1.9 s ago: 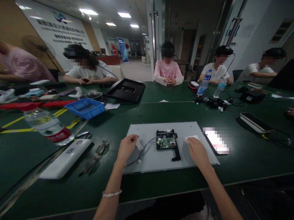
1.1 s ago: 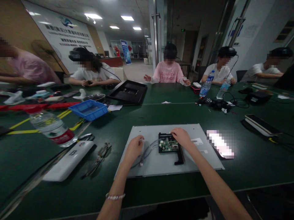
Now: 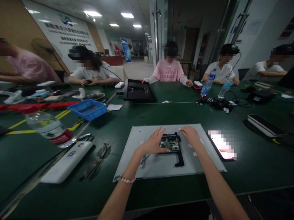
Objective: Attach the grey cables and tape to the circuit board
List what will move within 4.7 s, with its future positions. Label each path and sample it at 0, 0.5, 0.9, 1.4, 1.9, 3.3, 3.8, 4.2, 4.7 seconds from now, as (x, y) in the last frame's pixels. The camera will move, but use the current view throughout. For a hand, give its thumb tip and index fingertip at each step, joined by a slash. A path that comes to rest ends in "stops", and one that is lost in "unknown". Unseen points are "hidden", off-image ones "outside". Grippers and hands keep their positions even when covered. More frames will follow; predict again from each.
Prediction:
small white tape piece: (180, 130) (173, 133) hidden hidden hidden (172, 133) stops
small white tape piece: hidden hidden hidden hidden hidden (190, 146) (190, 144) (180, 145) (179, 145)
left hand: (168, 152)/(166, 129) (164, 156)/(164, 131) stops
right hand: (183, 131)/(181, 132) (176, 133)/(173, 132) (174, 135)/(171, 135) (173, 135)/(170, 135) (174, 135)/(171, 136) (191, 150)/(190, 146) (192, 147)/(189, 147) (183, 148)/(181, 149) (184, 153)/(178, 146)

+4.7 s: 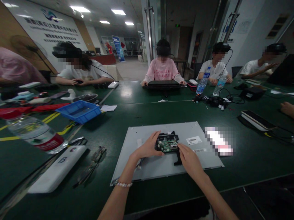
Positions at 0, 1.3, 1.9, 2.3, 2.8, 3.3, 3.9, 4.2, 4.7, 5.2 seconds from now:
small white tape piece: (170, 133) (170, 133) (170, 133) (170, 133) (170, 133) (170, 133) (170, 133) (170, 133) (170, 132) (188, 136)
small white tape piece: (177, 144) (178, 142) (179, 142) (178, 143) (178, 143) (178, 143) (185, 143) (185, 144) stops
right hand: (182, 151)/(176, 144) (183, 147)/(179, 143) (183, 146)/(179, 144) (182, 148)/(178, 145) (184, 149)/(178, 145) (183, 149)/(178, 144) (188, 146)/(183, 143) (191, 148)/(185, 144) (170, 133)/(169, 135) (190, 135)/(187, 134)

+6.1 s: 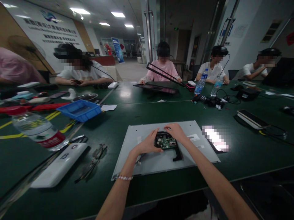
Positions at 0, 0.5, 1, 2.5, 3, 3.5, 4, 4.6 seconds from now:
left hand: (162, 152)/(159, 128) (161, 151)/(159, 128) (161, 152)/(159, 128) (178, 161)/(178, 145) (178, 161)/(177, 144) (177, 160)/(177, 144) (180, 154)/(179, 141) (183, 152)/(180, 143)
right hand: (166, 130)/(164, 129) (165, 129)/(163, 129) (169, 131)/(166, 129) (187, 143)/(183, 143) (186, 144)/(183, 142) (185, 143)/(181, 142) (183, 145)/(179, 144) (185, 148)/(178, 144)

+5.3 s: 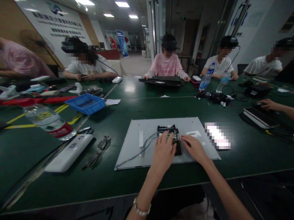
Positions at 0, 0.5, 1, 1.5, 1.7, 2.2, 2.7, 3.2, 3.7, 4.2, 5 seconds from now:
long white tape strip: (141, 139) (141, 139) (145, 143) (147, 145) (147, 146) (146, 145) (147, 145) (146, 143) (145, 138) (145, 136) (136, 136)
small white tape piece: (181, 137) (180, 139) (179, 139) (179, 139) (179, 139) (179, 139) (179, 139) (179, 139) (179, 137) (186, 134) (185, 136)
left hand: (173, 144)/(174, 134) (140, 137)/(143, 131) (141, 134)/(142, 134) (143, 141)/(142, 134) (146, 148)/(149, 144) (147, 149)/(148, 141) (146, 148)/(147, 142) (151, 152)/(152, 146) (142, 149)/(148, 144) (146, 147)/(150, 142) (164, 131)/(166, 129)
right hand: (185, 142)/(180, 138) (186, 144)/(180, 141) (184, 142)/(178, 138) (154, 156)/(149, 150) (151, 161)/(147, 154) (149, 173)/(148, 155) (157, 163)/(152, 160) (187, 147)/(184, 145) (183, 140)/(179, 139) (190, 138)/(185, 135) (191, 138)/(186, 135)

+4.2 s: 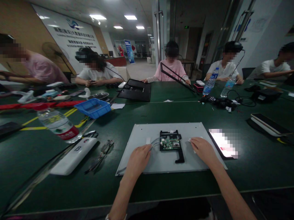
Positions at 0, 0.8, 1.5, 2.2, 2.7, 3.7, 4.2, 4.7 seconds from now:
long white tape strip: (148, 141) (138, 140) stops
left hand: (149, 152)/(153, 147) (167, 137)/(169, 134) (173, 127)/(174, 129) (164, 152)/(164, 129) stops
right hand: (194, 144)/(189, 142) (195, 144)/(190, 141) (194, 144)/(189, 141) (190, 143)/(187, 140) (174, 130)/(174, 129) (174, 133)/(172, 134) stops

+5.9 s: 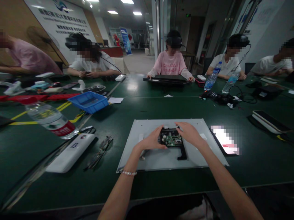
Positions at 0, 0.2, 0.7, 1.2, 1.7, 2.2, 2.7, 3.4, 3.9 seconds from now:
small white tape piece: hidden (193, 136) (191, 137) (188, 138) (185, 139) (183, 140) stops
left hand: (166, 149)/(164, 125) (166, 148)/(164, 124) (166, 149)/(164, 125) (166, 149)/(164, 125) (166, 149)/(165, 125) (166, 149)/(165, 125) (166, 149)/(166, 125) (167, 149)/(165, 125) (159, 134)/(159, 121)
right hand: (181, 131)/(179, 126) (195, 138)/(191, 132) (194, 139)/(191, 136) (192, 138)/(191, 139) (188, 141)/(186, 141) (186, 144)/(183, 142) (188, 145)/(184, 141) (187, 143)/(184, 142) (190, 143)/(187, 140)

